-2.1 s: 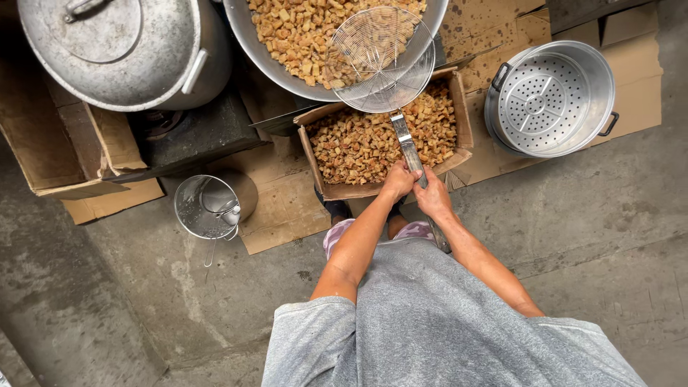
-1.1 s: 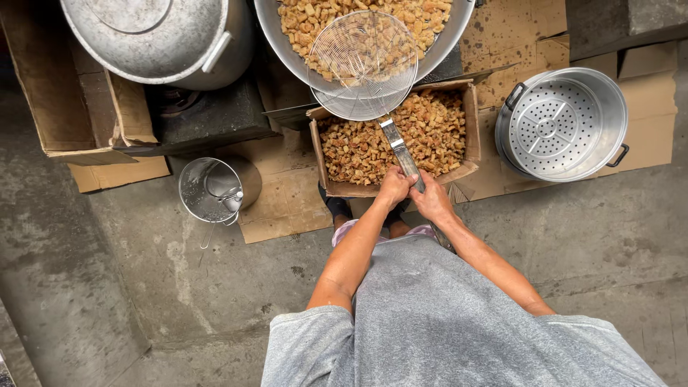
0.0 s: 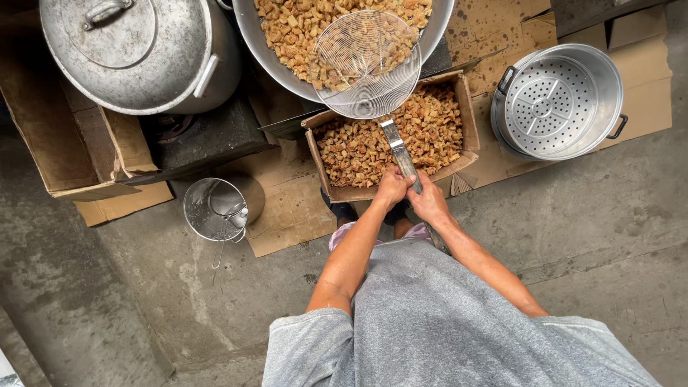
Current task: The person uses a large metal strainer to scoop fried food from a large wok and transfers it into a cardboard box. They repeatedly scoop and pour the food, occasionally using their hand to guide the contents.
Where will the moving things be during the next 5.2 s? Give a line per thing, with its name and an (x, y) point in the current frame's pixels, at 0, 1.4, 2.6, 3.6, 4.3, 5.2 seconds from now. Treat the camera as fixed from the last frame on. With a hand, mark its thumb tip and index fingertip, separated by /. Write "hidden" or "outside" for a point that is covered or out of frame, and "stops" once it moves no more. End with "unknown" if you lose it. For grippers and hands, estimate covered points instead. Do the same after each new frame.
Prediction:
long-handled metal wire strainer: (375, 89) (343, 93) (378, 87) (406, 66) (380, 1) outside
left hand: (413, 176)/(407, 173) (395, 171)/(389, 168) (387, 181)/(381, 176) (419, 169)/(411, 162) (377, 100)/(366, 86) (288, 66)/(282, 39)
right hand: (409, 190)/(420, 170) (388, 182)/(395, 160) (375, 189)/(394, 173) (416, 174)/(432, 152) (372, 94)/(387, 79) (341, 33)/(351, 20)

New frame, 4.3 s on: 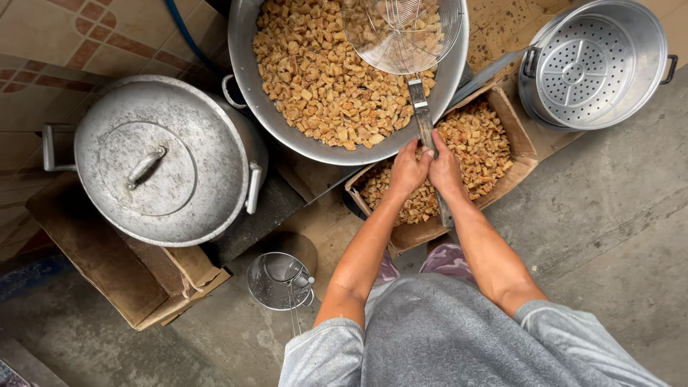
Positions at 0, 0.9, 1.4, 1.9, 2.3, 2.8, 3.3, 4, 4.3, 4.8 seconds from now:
long-handled metal wire strainer: (410, 56) (332, 24) (320, 37) (311, 52) (328, 78) (338, 73) (356, 76) (378, 76) (386, 52) (369, 50)
left hand: (431, 150)/(414, 136) (343, 154)/(331, 131) (338, 158)/(325, 138) (344, 156)/(329, 136) (356, 146)/(330, 121) (384, 162)/(361, 137) (388, 159)/(366, 135) (386, 154)/(367, 128) (382, 150)/(366, 124) (380, 137)/(368, 106)
right hand: (424, 144)/(435, 124) (381, 101)/(386, 83) (373, 106)/(378, 88) (377, 100)/(375, 78) (394, 129)/(386, 104) (411, 120)/(411, 100) (431, 125)/(428, 107) (450, 133)/(450, 114) (442, 121)/(446, 99) (410, 117)/(416, 99)

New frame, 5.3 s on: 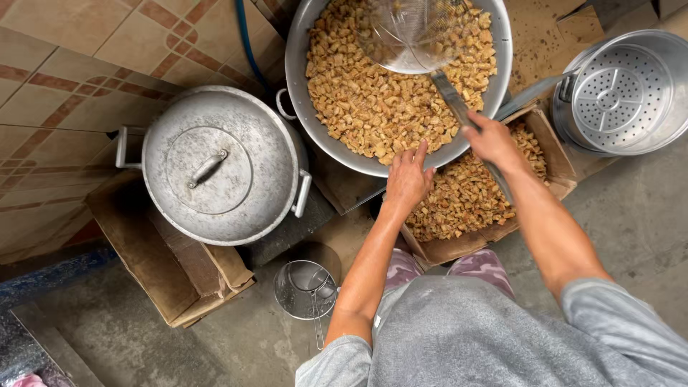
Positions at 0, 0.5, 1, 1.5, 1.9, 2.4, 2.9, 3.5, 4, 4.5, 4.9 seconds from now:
long-handled metal wire strainer: (425, 54) (368, 62) (380, 66) (387, 73) (386, 77) (411, 93) (425, 94) (424, 82) (392, 51) (351, 58) (345, 71)
left hand: (431, 170)/(423, 139) (407, 170)/(396, 141) (409, 165)/(394, 138) (413, 169)/(397, 143) (418, 165)/(401, 140) (425, 164)/(408, 140) (437, 162)/(423, 135) (439, 172)/(431, 143) (395, 174)/(389, 144) (374, 176)/(365, 148) (375, 170)/(364, 142)
right hand: (459, 126)/(465, 108) (421, 128)/(423, 111) (445, 126)/(444, 107) (458, 123)/(449, 103) (465, 124)/(458, 101) (480, 133)/(473, 113) (497, 146)/(491, 127) (464, 154)/(468, 130) (421, 134)/(430, 116) (386, 126)/(395, 106) (393, 138)/(396, 116)

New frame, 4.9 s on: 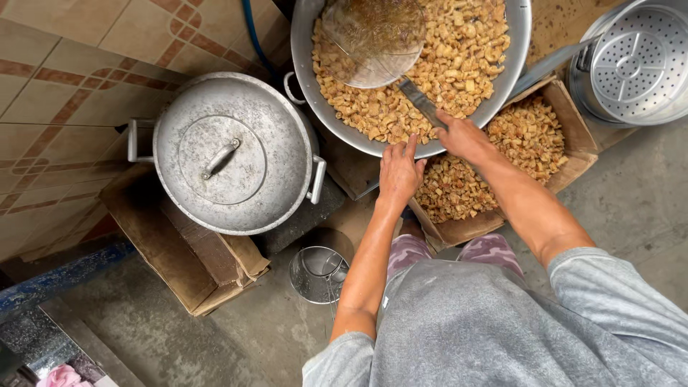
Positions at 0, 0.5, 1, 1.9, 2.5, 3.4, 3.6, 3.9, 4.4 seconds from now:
long-handled metal wire strainer: (390, 62) (384, 58) (393, 70) (423, 73) (427, 67) (421, 47) (393, 52) (409, 71) (420, 63)
left hand: (423, 162)/(412, 134) (420, 156)/(406, 131) (429, 150)/(413, 125) (440, 152)/(425, 126) (451, 148)/(442, 118) (437, 154)/(428, 124) (435, 151)/(427, 122) (443, 146)/(431, 119) (459, 140)/(443, 116)
right hand: (439, 129)/(441, 107) (460, 117)/(457, 101) (471, 114)/(460, 93) (494, 114)/(484, 91) (475, 133)/(478, 112) (462, 120)/(465, 105) (446, 120)/(445, 103) (471, 132)/(471, 112) (498, 113)/(488, 87)

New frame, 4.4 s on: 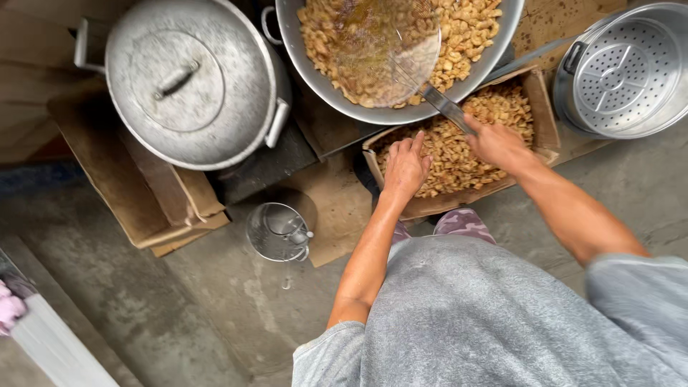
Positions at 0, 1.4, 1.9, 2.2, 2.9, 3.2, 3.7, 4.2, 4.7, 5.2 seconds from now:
long-handled metal wire strainer: (410, 75) (410, 55) (364, 59) (370, 58) (415, 6) (384, 26) (352, 56) (357, 9) outside (343, 29)
left hand: (430, 159)/(420, 133) (429, 175)/(413, 153) (420, 200)/(394, 173) (434, 174)/(398, 150) (493, 98)/(465, 81) (477, 112)/(448, 99) (492, 131)/(443, 126) (525, 47)/(465, 59) (493, 2)/(463, 8) (532, 37)/(481, 52)
right hand: (471, 142)/(468, 114) (410, 135)/(421, 115) (383, 146)/(386, 130) (391, 130)/(393, 126) (442, 67)/(444, 36) (431, 89)/(429, 72) (421, 112)/(420, 103) (444, 56)/(445, 43) (418, 18)/outside (444, 59)/(438, 42)

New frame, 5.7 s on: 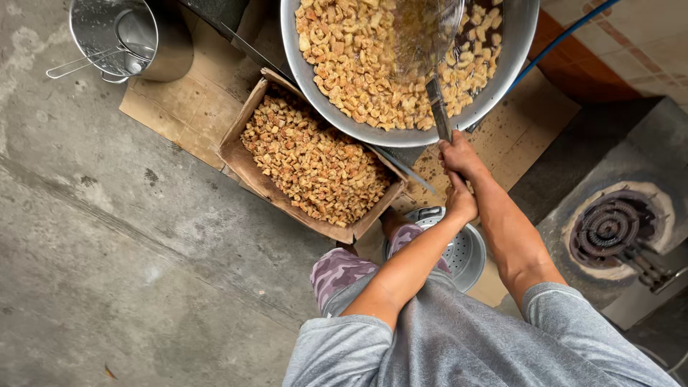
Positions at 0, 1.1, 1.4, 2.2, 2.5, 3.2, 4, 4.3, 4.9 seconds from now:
long-handled metal wire strainer: (430, 56) (455, 17) (482, 48) outside (367, 6) (453, 60) (477, 101) (438, 86) (434, 77)
left hand: (479, 190)/(448, 166) (392, 130)/(377, 109) (393, 140)/(380, 120) (398, 130)/(389, 114) (404, 127)/(393, 111) (400, 133)/(392, 117) (400, 129)/(401, 109) (382, 131)/(386, 114) (365, 142)/(366, 124)
right hand: (438, 141)/(443, 140) (541, 94)/(542, 79) (534, 142)/(533, 119) outside outside (521, 133)/(517, 111) (443, 158)/(470, 135) (414, 141)/(428, 127) (414, 143)/(425, 129)

